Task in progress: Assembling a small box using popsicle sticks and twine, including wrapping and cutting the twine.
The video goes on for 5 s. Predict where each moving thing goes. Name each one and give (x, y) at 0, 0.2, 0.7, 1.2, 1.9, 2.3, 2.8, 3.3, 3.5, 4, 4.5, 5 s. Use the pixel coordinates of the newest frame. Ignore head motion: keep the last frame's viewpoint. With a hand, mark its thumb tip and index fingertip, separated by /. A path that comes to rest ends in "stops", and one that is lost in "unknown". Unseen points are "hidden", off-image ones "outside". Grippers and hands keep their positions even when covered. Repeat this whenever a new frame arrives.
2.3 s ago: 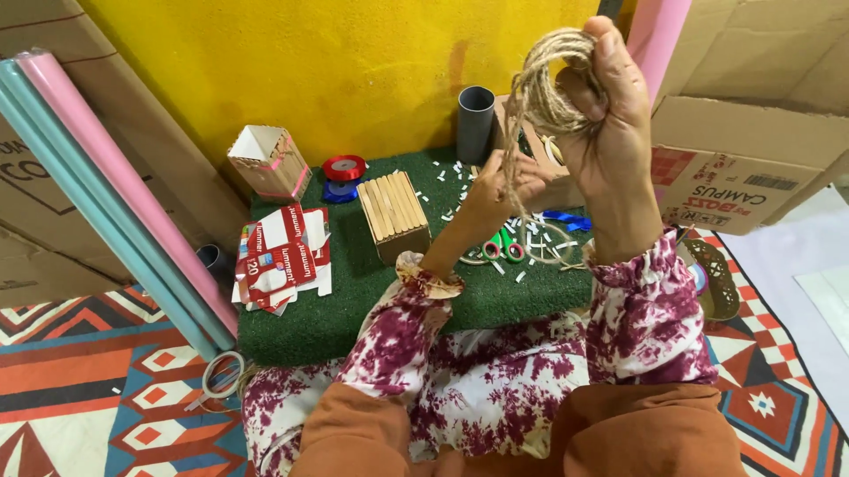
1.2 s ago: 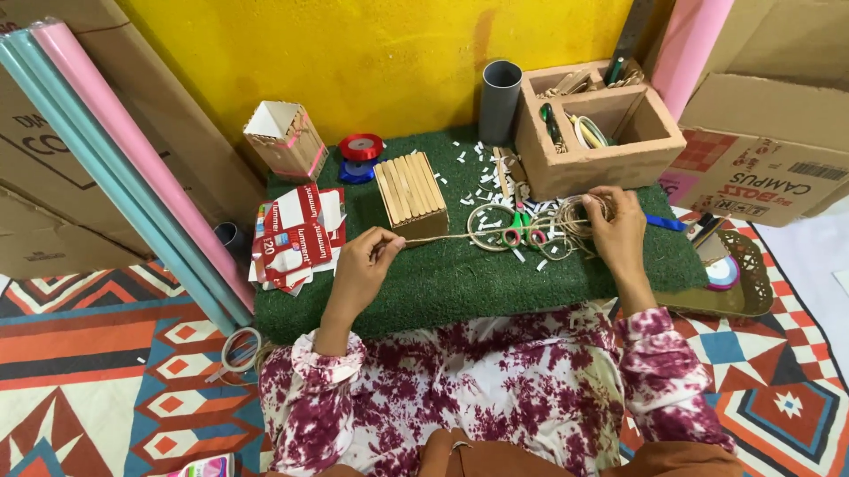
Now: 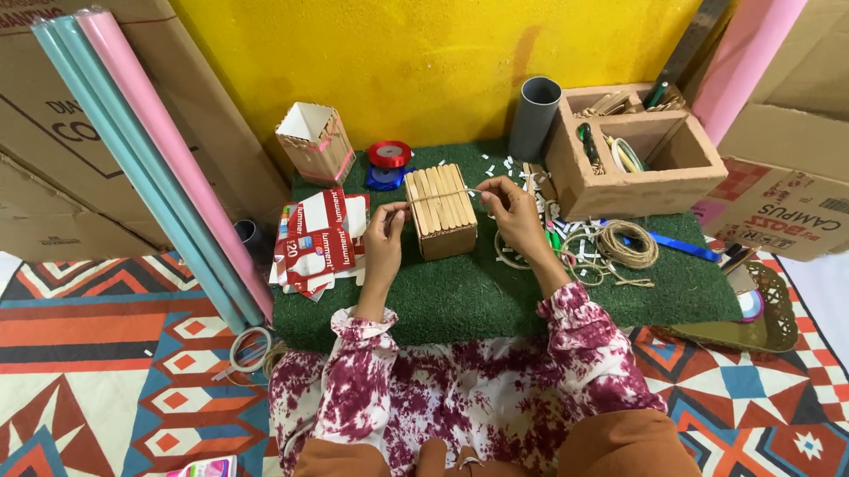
popsicle stick box: (442, 209) (442, 209) (442, 209) (434, 198) (448, 202) (449, 204) (441, 206) (442, 209) (440, 208) (440, 207) (429, 208) (428, 219)
length of jute twine: (440, 196) (441, 191) (439, 192) (430, 191) (444, 193) (446, 200) (441, 206) (441, 209) (443, 215) (443, 218) (433, 225) (438, 235)
left hand: (402, 212)/(408, 206) (403, 213)/(408, 211) (409, 216)/(411, 216) (409, 221)/(412, 216) (420, 217)/(418, 218) (415, 219)/(417, 220) (412, 217)/(408, 196) (399, 218)/(412, 201) (401, 214)/(405, 204) (399, 212)/(411, 208) (407, 225)/(404, 203) (405, 221)/(415, 213)
right hand: (483, 195)/(477, 191) (480, 194)/(479, 190) (473, 191)/(471, 202) (398, 212)/(470, 185) (449, 215)/(489, 185) (464, 214)/(485, 190) (467, 222)/(476, 191) (441, 238)/(481, 186) (430, 243)/(481, 182) (423, 251)/(478, 188) (416, 258)/(447, 203) (463, 222)/(461, 205)

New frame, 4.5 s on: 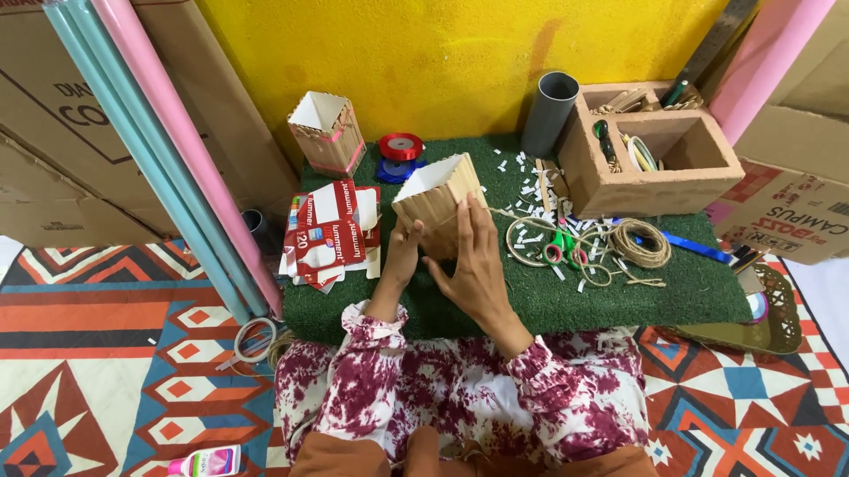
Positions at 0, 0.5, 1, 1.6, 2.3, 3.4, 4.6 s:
popsicle stick box: (439, 204) (437, 215) (438, 218) (430, 225) (438, 240) (443, 244) (462, 204)
length of jute twine: (443, 221) (447, 232) (444, 239) (439, 249) (452, 274) (452, 278) (457, 237)
left hand: (416, 221)/(412, 199) (414, 217)/(423, 209) (413, 210)/(397, 193) (381, 214)/(410, 198) (386, 214)/(414, 222) (392, 207)/(422, 231) (431, 223)/(419, 206)
right hand: (426, 255)/(459, 200) (474, 219)/(472, 202) (475, 217)/(475, 200) (477, 226)/(462, 205) (483, 215)/(471, 198) (464, 208)/(440, 201) (510, 179)/(499, 185)

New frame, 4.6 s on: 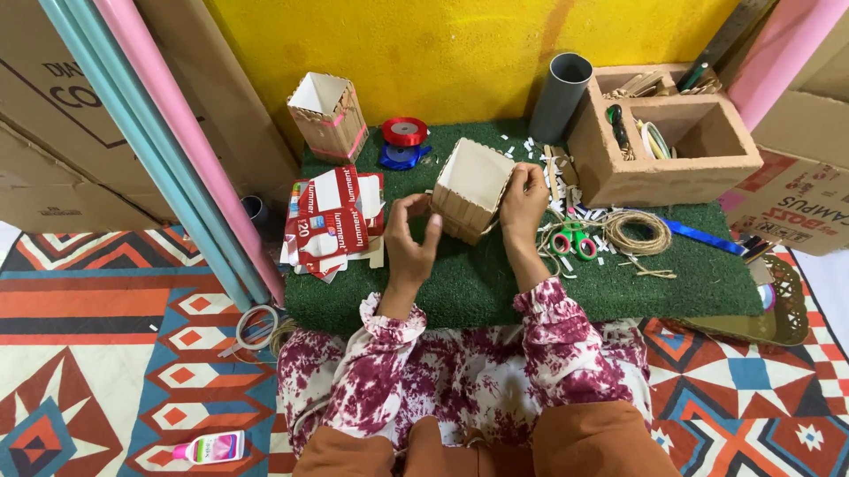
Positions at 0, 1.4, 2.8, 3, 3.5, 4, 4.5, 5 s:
popsicle stick box: (470, 192) (461, 190) (464, 200) (463, 200) (460, 203) (455, 200) (448, 188) (437, 188)
length of jute twine: (464, 227) (472, 214) (482, 206) (482, 206) (485, 208) (487, 206) (487, 188) (489, 187)
left hand: (438, 213)/(426, 194) (459, 220)/(415, 182) (442, 211)/(423, 186) (441, 210)/(424, 186) (436, 210)/(426, 186) (430, 207)/(421, 185) (405, 187)/(416, 185) (402, 178)/(412, 185)
right hand: (520, 166)/(509, 172) (516, 173)/(505, 171) (535, 177)/(526, 172) (538, 178)/(529, 174) (560, 182)/(550, 179) (565, 193)/(556, 190) (569, 197)/(562, 194) (550, 220)/(555, 204)

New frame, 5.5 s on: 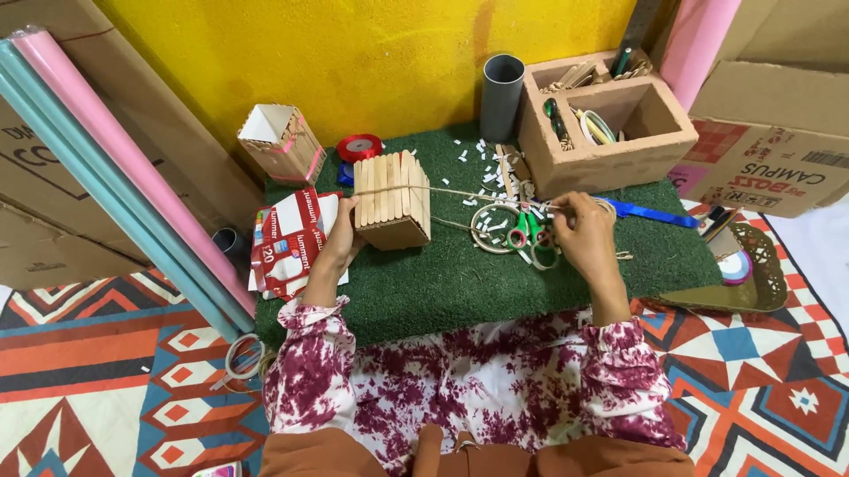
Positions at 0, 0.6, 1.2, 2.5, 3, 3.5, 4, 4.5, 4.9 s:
popsicle stick box: (391, 199) (391, 197) (390, 195) (407, 188) stops
green-handled scissors: (529, 231) (529, 231) (520, 225) (571, 233) (579, 225) (574, 223) (566, 222) stops
length of jute twine: (444, 189) (443, 182) (440, 186) (438, 184) (439, 184) (443, 171) (436, 197) stops
left hand: (352, 195)/(367, 200) (363, 191)/(362, 198) (361, 192)/(364, 196) (516, 197)/(524, 180) (541, 195)/(539, 192) (528, 194)/(526, 192) (549, 193)/(547, 191) stops
right hand: (558, 217)/(552, 211) (562, 215)/(569, 199) (528, 249)/(538, 234) (562, 233)/(552, 244) (575, 226)/(562, 236) (568, 233)/(558, 231) (557, 234)/(551, 231) stops

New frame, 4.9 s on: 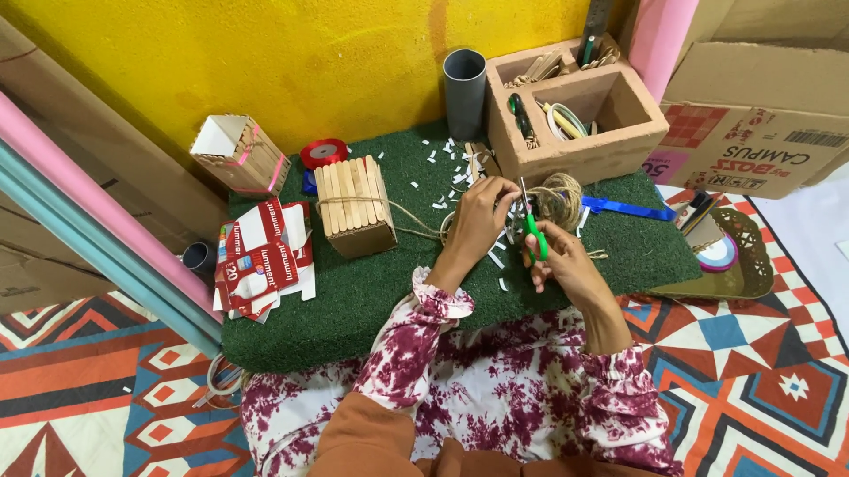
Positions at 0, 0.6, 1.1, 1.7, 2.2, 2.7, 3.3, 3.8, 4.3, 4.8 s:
popsicle stick box: (354, 205) (354, 205) (354, 205) (354, 205) (354, 205) (354, 205) (354, 205) (354, 205) (352, 217) (343, 253)
coil of jute twine: (557, 200) (557, 200) (557, 200) (583, 200) (569, 221) stops
green-handled scissors: (531, 227) (533, 228) (533, 228) (518, 236) (491, 256) stops
length of jute twine: (403, 209) (404, 211) (405, 212) (359, 201) (369, 156) (317, 114) (404, 120) (394, 179) (412, 193) (411, 190)
left hand: (516, 192)/(515, 195) (517, 196)/(515, 198) (516, 196)/(516, 198) (445, 128)/(448, 130) (303, 56)/(304, 54) (202, 39)/(202, 17) (366, 75)/(368, 73) (369, 154)/(353, 126) (363, 207)/(346, 200) (358, 217)/(355, 205)
right hand: (529, 236)/(521, 234) (528, 238)/(522, 237) (526, 242)/(522, 236) (521, 243)/(532, 234) (439, 232)/(439, 222) (427, 226)/(424, 228) (415, 169)/(416, 183) (415, 165)/(398, 160) (402, 191)/(391, 193) (367, 190)/(383, 207)

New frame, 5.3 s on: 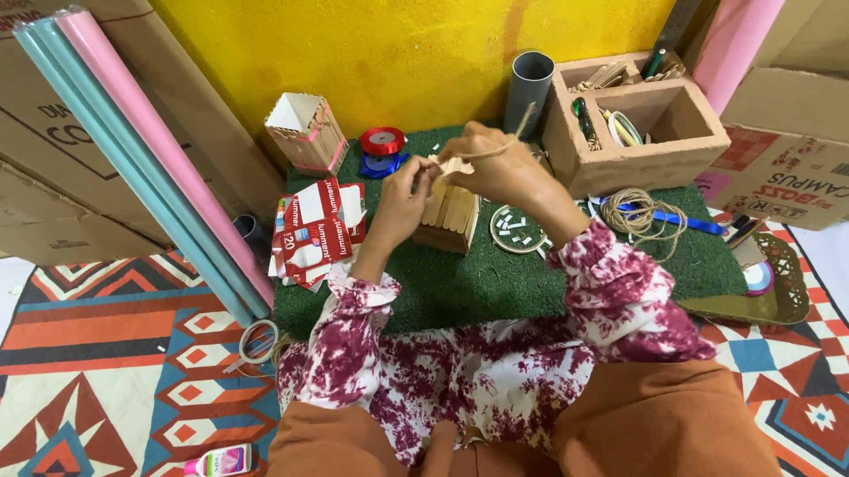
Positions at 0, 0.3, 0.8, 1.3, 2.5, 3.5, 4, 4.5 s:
length of jute twine: (478, 154) (437, 166) (421, 164) (461, 179) (465, 158) (458, 156) (459, 154) (469, 168)
left hand: (431, 168)/(440, 176) (399, 161)/(410, 172) (389, 166)/(395, 181) (440, 198)/(414, 197) (452, 162)/(454, 174) (462, 148)/(471, 173) (445, 145)/(456, 147) (468, 165)/(470, 158)
right hand: (452, 176)/(446, 163) (523, 166)/(526, 168) (543, 157)/(538, 159) (549, 150)/(551, 151) (470, 160)/(475, 159) (474, 151)/(471, 142) (476, 157)/(476, 149) (476, 176)/(484, 166)

